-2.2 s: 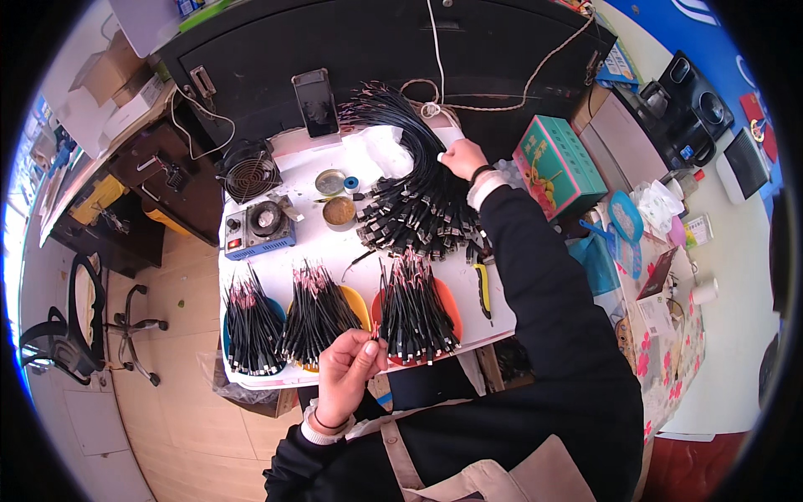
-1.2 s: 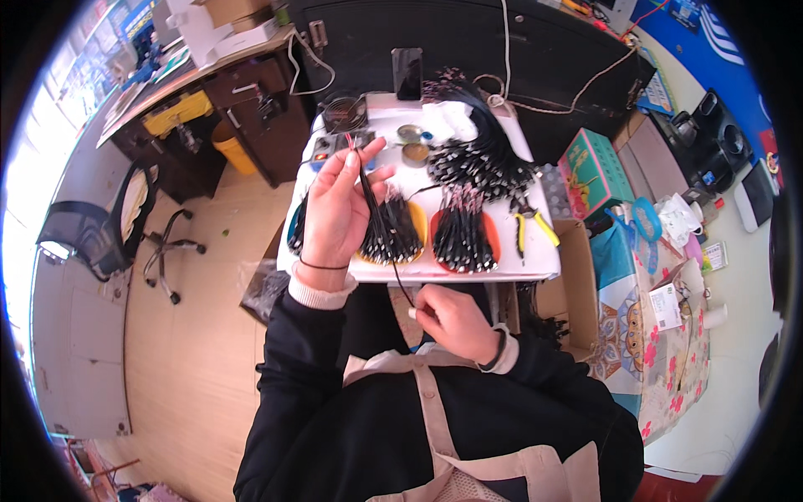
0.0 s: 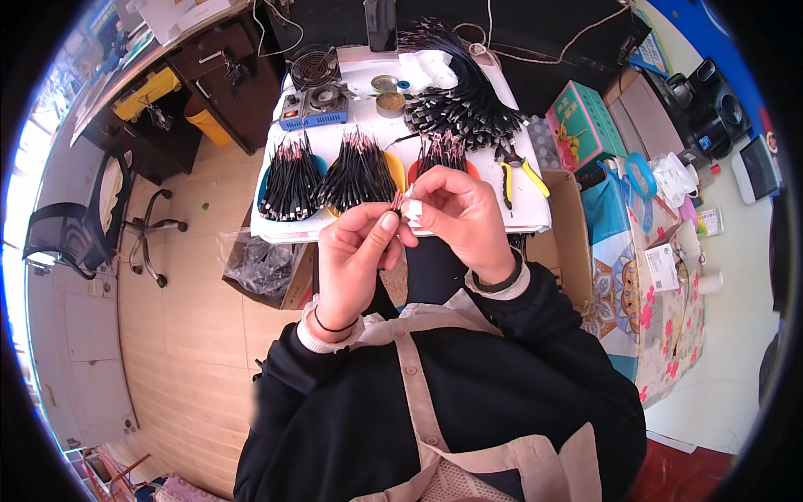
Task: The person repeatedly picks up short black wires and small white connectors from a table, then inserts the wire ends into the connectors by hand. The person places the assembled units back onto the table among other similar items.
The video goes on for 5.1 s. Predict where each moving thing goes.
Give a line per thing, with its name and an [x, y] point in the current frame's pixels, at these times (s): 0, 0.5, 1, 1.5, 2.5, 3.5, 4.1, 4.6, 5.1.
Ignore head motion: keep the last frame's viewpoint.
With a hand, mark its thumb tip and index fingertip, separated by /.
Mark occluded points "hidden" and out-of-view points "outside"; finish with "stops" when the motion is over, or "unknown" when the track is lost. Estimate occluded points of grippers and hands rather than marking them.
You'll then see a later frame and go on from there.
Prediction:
bunch of black cables with stripped ends: [398, 213] [409, 234] [408, 234] [404, 236] [405, 264] [417, 264] [412, 272] [397, 284] [394, 295]
left hand: [389, 216]/[404, 209] [400, 239]/[414, 236] [400, 240]/[414, 234] [396, 244]/[407, 240] [396, 268]/[405, 277] [409, 278]/[410, 265] [405, 280]/[409, 277] [389, 286]/[399, 289] [381, 295]/[393, 295]
right hand: [413, 209]/[413, 201] [420, 214]/[409, 210] [410, 220]/[411, 201] [405, 222]/[395, 203] [435, 265]/[429, 238] [434, 268]/[433, 256] [425, 278]/[424, 261] [419, 287]/[408, 274] [439, 270]/[432, 250]

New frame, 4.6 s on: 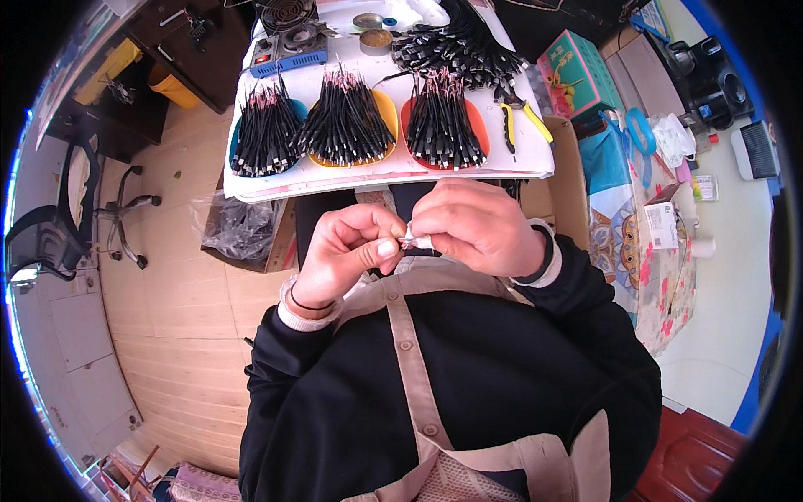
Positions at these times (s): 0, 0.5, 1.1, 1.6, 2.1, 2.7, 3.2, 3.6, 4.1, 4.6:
bunch of black cables with stripped ends: [403, 241] [401, 254] [405, 258] [424, 257] [418, 258] [419, 264] [423, 249] [420, 232] [420, 213] [395, 207]
left hand: [393, 244]/[404, 246] [385, 255]/[399, 254] [393, 259]/[406, 256] [409, 262]/[417, 252] [410, 260]/[415, 252] [406, 263]/[423, 260] [414, 258]/[423, 247] [411, 240]/[415, 232] [408, 226]/[411, 205] [383, 221]/[386, 197]
right hand: [428, 243]/[417, 229] [452, 223]/[445, 199] [441, 242]/[433, 217] [436, 258]/[431, 253] [442, 257]/[435, 243] [440, 265]/[436, 252] [438, 253]/[439, 234] [430, 244]/[433, 214] [442, 218]/[436, 203] [445, 186]/[451, 180]

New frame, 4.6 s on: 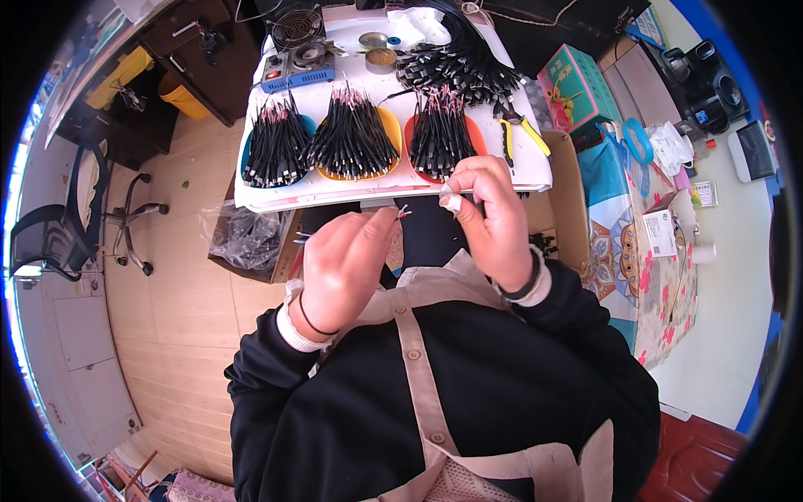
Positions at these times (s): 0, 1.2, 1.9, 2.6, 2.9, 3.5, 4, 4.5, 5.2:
bunch of black cables with stripped ends: [398, 216] [299, 210] [304, 200] [295, 216] [313, 196] [355, 179] [460, 204] [670, 218] hidden
left hand: [387, 230]/[390, 206] [373, 65]/[368, 65] [327, 54]/[323, 51] [295, 63]/[291, 63] [300, 52]/[299, 48] [326, 120]/[342, 114] [450, 143]/[465, 141] [541, 175]/[547, 157] [308, 194]/[311, 193]
right hand: [445, 197]/[451, 191] [462, 199]/[458, 187] [453, 204]/[447, 197] [442, 208]/[436, 200] [474, 199]/[465, 191] [695, 406]/[678, 420] [665, 432]/[656, 455] [644, 226]/[629, 221] [508, 195]/[508, 198]

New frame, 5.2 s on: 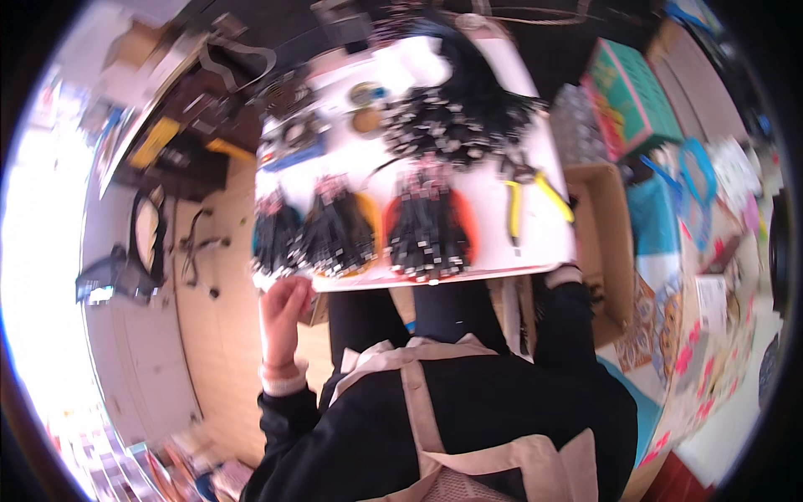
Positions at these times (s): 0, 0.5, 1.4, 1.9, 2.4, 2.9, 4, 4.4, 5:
bunch of black cables with stripped ends: hidden [281, 214] [278, 255] [299, 321] [320, 340] [318, 352] [359, 326] [374, 292] [360, 309]
short black cable: hidden hidden [351, 223] [314, 318] hidden hidden hidden hidden hidden
short black cable: hidden hidden hidden hidden hidden hidden hidden [469, 218] [382, 275]
left hand: [302, 286]/[307, 283] [284, 217]/[277, 221] [275, 258]/[283, 254] [284, 289]/[285, 281] [306, 313]/[307, 307] [312, 323]/[315, 314] [359, 334]/[363, 324] [368, 297]/[377, 287] [349, 280]/[360, 261]
right hand: [555, 232]/[556, 235] [576, 251]/[568, 242] [350, 210]/[359, 207] [311, 302]/[318, 299] [329, 323]/[337, 313] [322, 322]/[321, 313] [360, 315]/[350, 304] [472, 199]/[477, 197] [389, 291]/[397, 287]

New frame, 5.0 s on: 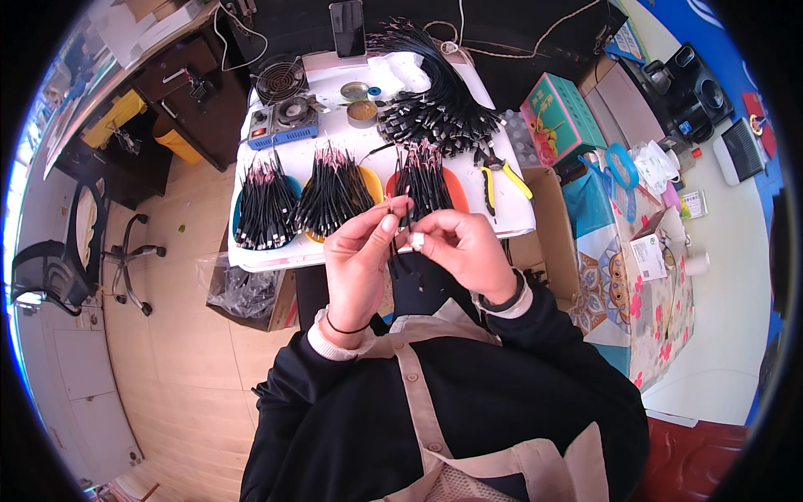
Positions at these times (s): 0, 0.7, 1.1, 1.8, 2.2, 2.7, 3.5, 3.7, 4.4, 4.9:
bunch of black cables with stripped ends: [393, 251] [399, 278] [407, 287] [387, 242] [374, 244] [329, 286] [375, 325] [380, 313] [383, 300] [389, 308]
long black USB cable: hidden hidden hidden [465, 96] [482, 77] [355, 311] [385, 308] hidden hidden hidden
left hand: [384, 221]/[396, 204] [405, 253]/[415, 240] [407, 264]/[424, 262] [387, 243]/[396, 246] [370, 225]/[383, 229] [305, 218]/[324, 225] [369, 289]/[386, 281] [375, 291]/[391, 276] [380, 303]/[387, 292] [381, 312]/[398, 305]
right hand: [416, 236]/[418, 236] [423, 241]/[420, 227] [426, 247]/[413, 243] [466, 99]/[481, 99] [483, 65]/[486, 72] [370, 312]/[374, 298] [408, 279]/[397, 276] [407, 280]/[397, 279] [407, 295]/[401, 281] [406, 291]/[394, 292]

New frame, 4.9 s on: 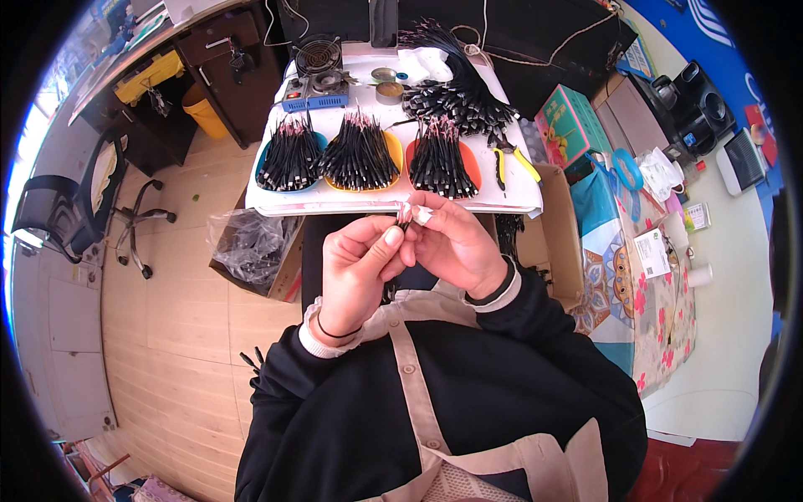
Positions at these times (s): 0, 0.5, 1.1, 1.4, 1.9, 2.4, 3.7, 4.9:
bunch of black cables with stripped ends: [403, 227] [406, 227] [413, 242] [411, 232] [411, 239] [413, 236] [420, 250] [412, 276]
left hand: [395, 229]/[412, 225] [400, 232]/[415, 231] [405, 246]/[421, 245] [405, 236]/[419, 233] [406, 243]/[419, 244] [404, 242]/[414, 244] [405, 264]/[412, 248] [405, 281]/[411, 281]
right hand: [421, 212]/[409, 212] [425, 215]/[415, 214] [419, 227]/[415, 224] [416, 219]/[408, 204] [413, 221]/[403, 205] [430, 209]/[431, 215] [444, 258]/[445, 241] [437, 276]/[430, 255]

